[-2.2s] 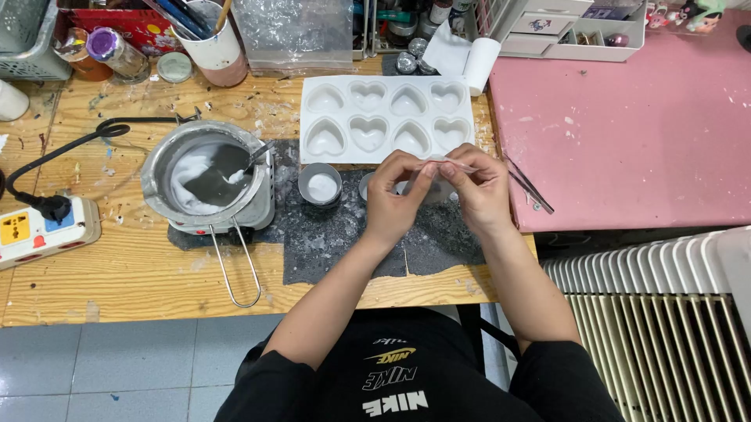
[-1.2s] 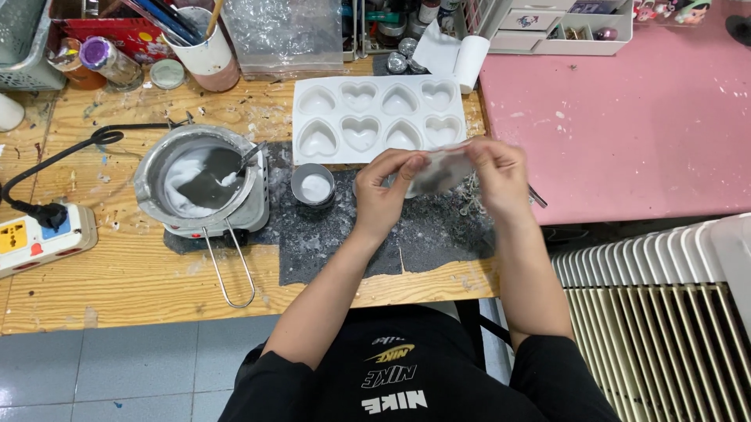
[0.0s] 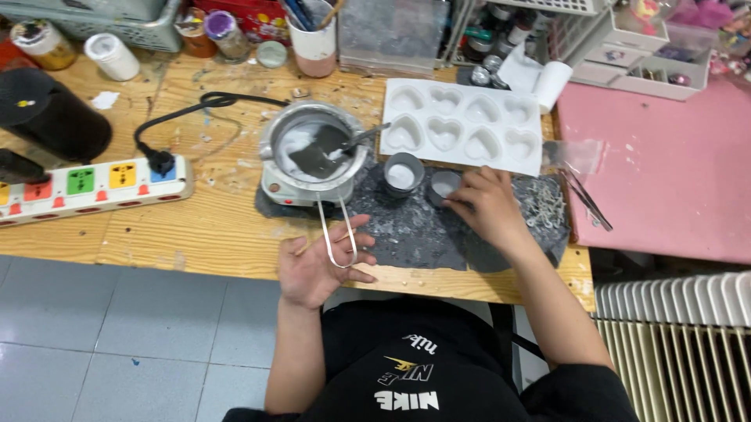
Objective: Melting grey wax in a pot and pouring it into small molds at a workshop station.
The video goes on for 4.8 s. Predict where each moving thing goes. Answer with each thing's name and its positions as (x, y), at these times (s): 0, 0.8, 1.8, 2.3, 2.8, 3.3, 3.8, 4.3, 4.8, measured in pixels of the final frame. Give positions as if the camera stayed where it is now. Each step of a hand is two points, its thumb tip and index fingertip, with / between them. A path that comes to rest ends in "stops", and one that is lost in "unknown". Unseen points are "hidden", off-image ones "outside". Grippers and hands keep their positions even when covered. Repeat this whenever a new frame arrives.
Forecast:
metal spoon: (358, 138) hidden (337, 152) (331, 139) (328, 152) (333, 131) (337, 146) (337, 152) (340, 144)
small round metal cup: (445, 185) (302, 155) (304, 151) (321, 136) (316, 144) (314, 149) (322, 151) (316, 153) (323, 143)
left hand: (303, 238)/(365, 218) (346, 223)/(362, 234) (342, 209)/(353, 228) stops
right hand: (449, 207)/(452, 199) (334, 171)/(332, 162) (368, 153)/(362, 147) (353, 153)/(354, 148) (348, 157)/(350, 152) (364, 138)/(364, 138) (355, 159)/(355, 153) (357, 166)/(354, 162) (357, 159)/(359, 153)

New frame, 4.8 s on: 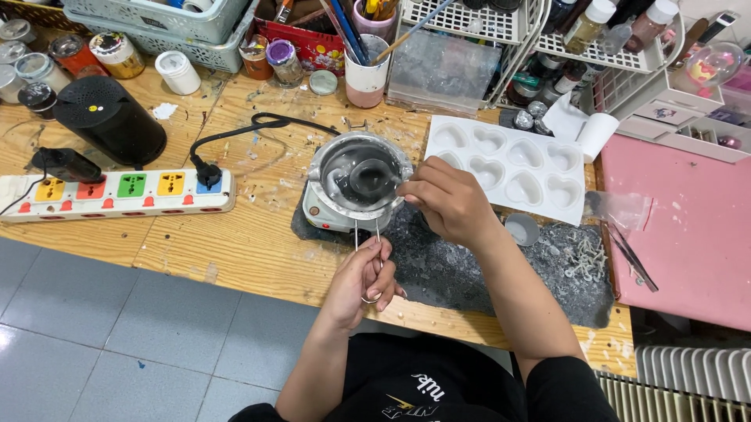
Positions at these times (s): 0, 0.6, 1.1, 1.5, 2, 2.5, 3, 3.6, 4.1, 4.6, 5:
metal spoon: (388, 183) (394, 185) (392, 179) (393, 171) (368, 170) (359, 199) (382, 165) (362, 187) (383, 159) (373, 191) (365, 192)
right hand: (400, 197)/(403, 191) (405, 195)/(409, 193) (402, 194)/(407, 186) (407, 190)/(412, 183) (381, 180)/(378, 171) (375, 218)/(369, 204) (403, 190)/(400, 176) (387, 196)/(386, 187) (400, 172)/(399, 163) (397, 188)/(393, 189) (380, 195)/(382, 195)

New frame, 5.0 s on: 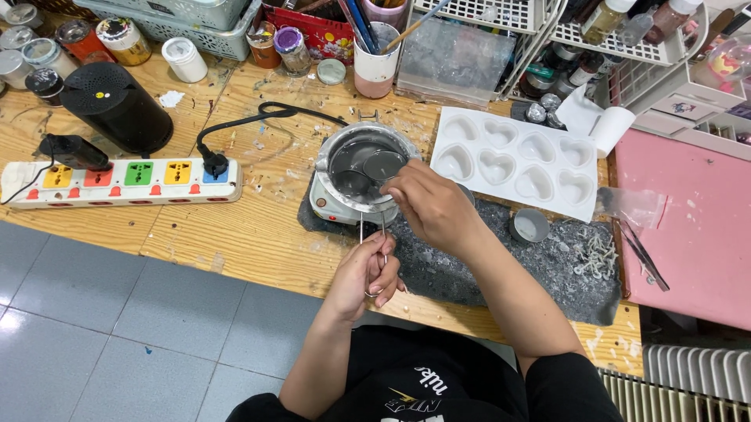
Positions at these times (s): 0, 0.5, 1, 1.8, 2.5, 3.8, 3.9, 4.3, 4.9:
metal spoon: (373, 186) (392, 191) (393, 195) (388, 197) (409, 176) (397, 162) (388, 168) (385, 167) (409, 166)
small round metal cup: (384, 168) (378, 162) (379, 163) (379, 162) (374, 159) (370, 158) (369, 158) (371, 160) (388, 168)
right hand: (389, 190)/(391, 190) (413, 192)/(416, 189) (417, 190)/(417, 191) (401, 197)/(405, 193) (427, 190)/(429, 185) (417, 169)/(417, 164) (404, 179)/(404, 172) (397, 172)/(396, 164) (419, 174)/(422, 171)

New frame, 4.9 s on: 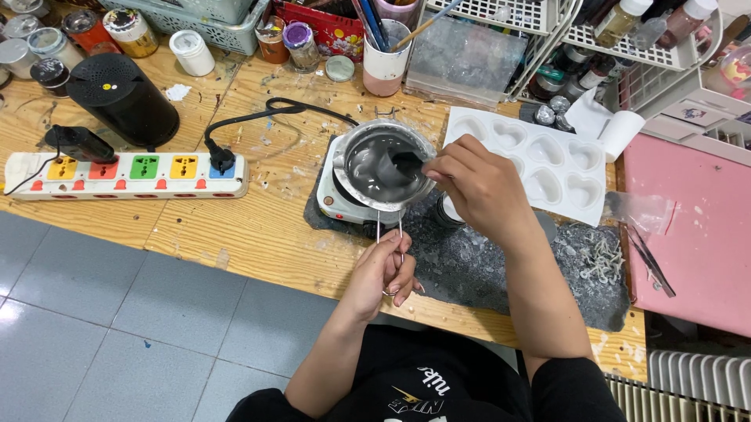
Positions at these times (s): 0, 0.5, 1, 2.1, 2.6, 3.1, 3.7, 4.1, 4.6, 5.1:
metal spoon: (418, 165) (406, 188) (402, 166) (412, 187) (431, 150) (418, 175) (416, 174) (432, 162) (396, 186) (382, 183)
small round metal cup: (397, 168) (385, 180) (387, 160) (375, 158) (388, 178) (402, 177) (400, 179) (400, 180) (386, 182) (381, 185)
right hand: (428, 174)/(430, 171) (427, 192)/(422, 186) (418, 180)/(416, 172) (427, 190)/(425, 187) (457, 158)/(454, 160) (429, 181)/(432, 176) (430, 167)/(426, 171) (467, 153)/(453, 162) (400, 198)/(405, 193) (388, 183)/(394, 179)

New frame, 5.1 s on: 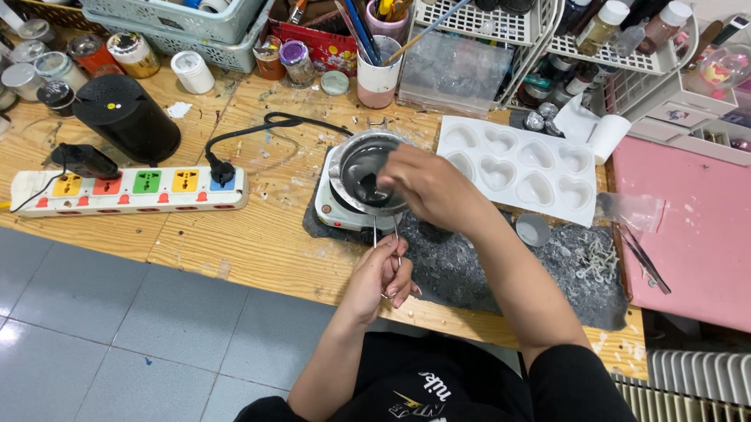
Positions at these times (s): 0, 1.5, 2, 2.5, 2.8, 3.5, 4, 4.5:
metal spoon: (377, 186) (388, 179) (417, 191) (406, 201) (392, 188) (410, 185) (389, 170) (428, 165)
small round metal cup: (375, 189) (383, 190) (392, 189) (384, 189) (383, 190) (381, 185) (379, 186) (378, 174)
right hand: (382, 186)/(388, 183) (393, 175)/(394, 172) (443, 211)/(435, 205) (422, 218)/(421, 208) (397, 196)/(403, 190) (440, 178)/(430, 179) (400, 159)/(401, 168) (462, 143)/(438, 159)

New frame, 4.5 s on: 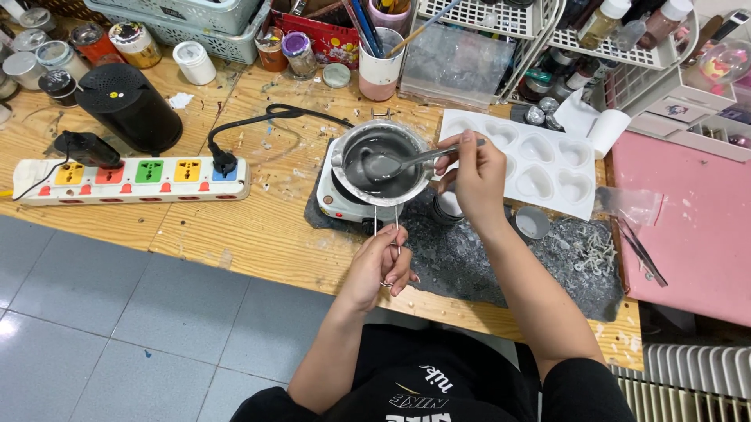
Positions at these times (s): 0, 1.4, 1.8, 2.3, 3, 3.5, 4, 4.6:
metal spoon: (429, 155) (436, 153) (416, 179) (404, 182) (447, 149) (425, 168) (388, 191) (418, 164)
small round metal cup: (380, 163) (382, 156) (379, 168) (384, 172) (398, 145) (373, 167) (370, 176) (382, 165)
right hand: (465, 133)/(440, 149) (480, 140)/(452, 149) (445, 185)/(434, 185) (411, 186)/(409, 181) (489, 135)/(462, 146) (448, 180)/(441, 181) (396, 201)/(395, 192) (446, 145)/(428, 159)

